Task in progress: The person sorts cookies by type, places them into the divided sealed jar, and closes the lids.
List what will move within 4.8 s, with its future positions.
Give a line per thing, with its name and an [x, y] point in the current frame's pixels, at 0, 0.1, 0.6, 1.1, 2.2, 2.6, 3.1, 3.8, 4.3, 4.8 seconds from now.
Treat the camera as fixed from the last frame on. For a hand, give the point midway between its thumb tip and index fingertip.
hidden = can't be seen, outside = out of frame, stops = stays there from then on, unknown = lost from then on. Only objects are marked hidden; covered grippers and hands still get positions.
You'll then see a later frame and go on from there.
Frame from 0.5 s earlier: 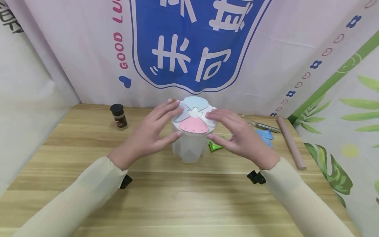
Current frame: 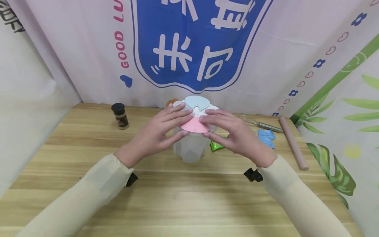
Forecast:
left hand: [185, 125] [186, 126] [186, 127] [186, 126] [187, 125] [186, 124] [186, 119] stops
right hand: [197, 129] [198, 129] [200, 128] [201, 129] [202, 123] [202, 119] [203, 113] [204, 109] stops

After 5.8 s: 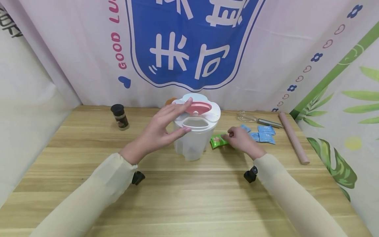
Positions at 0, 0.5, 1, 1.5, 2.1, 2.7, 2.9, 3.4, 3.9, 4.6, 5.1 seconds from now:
green cookie packet: [219, 141] [219, 141] [218, 140] [219, 139] [220, 138] [231, 124] [237, 117] [235, 106] [213, 107] [198, 117] [198, 121]
right hand: [219, 134] [215, 142] [215, 139] [215, 134] [215, 132] [228, 118] [233, 111] [232, 99] [211, 102] [191, 118] [190, 123]

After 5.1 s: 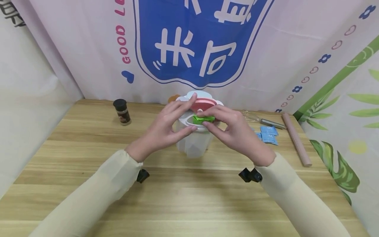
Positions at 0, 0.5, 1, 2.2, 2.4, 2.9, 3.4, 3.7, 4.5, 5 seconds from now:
green cookie packet: [203, 120] [202, 122] [194, 147] stops
green cookie packet: [244, 143] [244, 143] [244, 143] [244, 143] [243, 144] [243, 144] [244, 143] [244, 144] [241, 147] [245, 152]
right hand: [195, 122] [195, 123] [198, 124] [239, 137] [240, 140] [239, 144] [236, 143] [236, 144] stops

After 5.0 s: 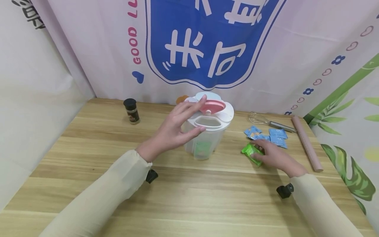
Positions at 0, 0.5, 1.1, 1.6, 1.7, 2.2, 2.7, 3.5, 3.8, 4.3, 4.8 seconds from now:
green cookie packet: [253, 154] [254, 159] [255, 149] [260, 124] [259, 119] [237, 109] [220, 111] [206, 124] [204, 147] stops
right hand: [244, 148] [244, 154] [249, 143] [258, 119] [258, 115] [236, 106] [220, 110] [208, 125] [208, 125] [217, 115] [218, 103]

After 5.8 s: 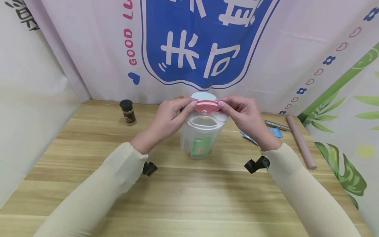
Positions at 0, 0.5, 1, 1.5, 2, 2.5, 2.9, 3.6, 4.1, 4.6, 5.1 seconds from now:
left hand: [192, 104] [193, 106] [195, 111] [194, 118] [193, 121] [192, 121] [193, 122] [194, 120] [158, 104] [172, 125] [176, 126]
right hand: [212, 104] [211, 106] [211, 113] [210, 122] [209, 125] [210, 126] [210, 128] [214, 120] [227, 96] [209, 108] [208, 109]

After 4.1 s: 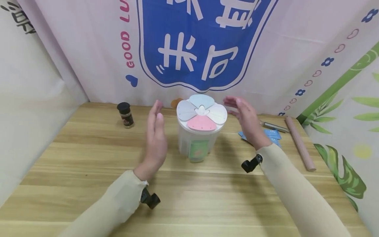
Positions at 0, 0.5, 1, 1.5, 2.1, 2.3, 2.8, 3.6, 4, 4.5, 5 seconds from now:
left hand: [155, 106] [169, 127] [173, 128] [172, 120] [173, 108] [173, 104] [172, 102] [176, 96] [190, 123] [190, 127] [190, 127]
right hand: [225, 98] [207, 110] [206, 111] [212, 112] [214, 122] [214, 127] [214, 132] [225, 117] [206, 124] [203, 128] [204, 129]

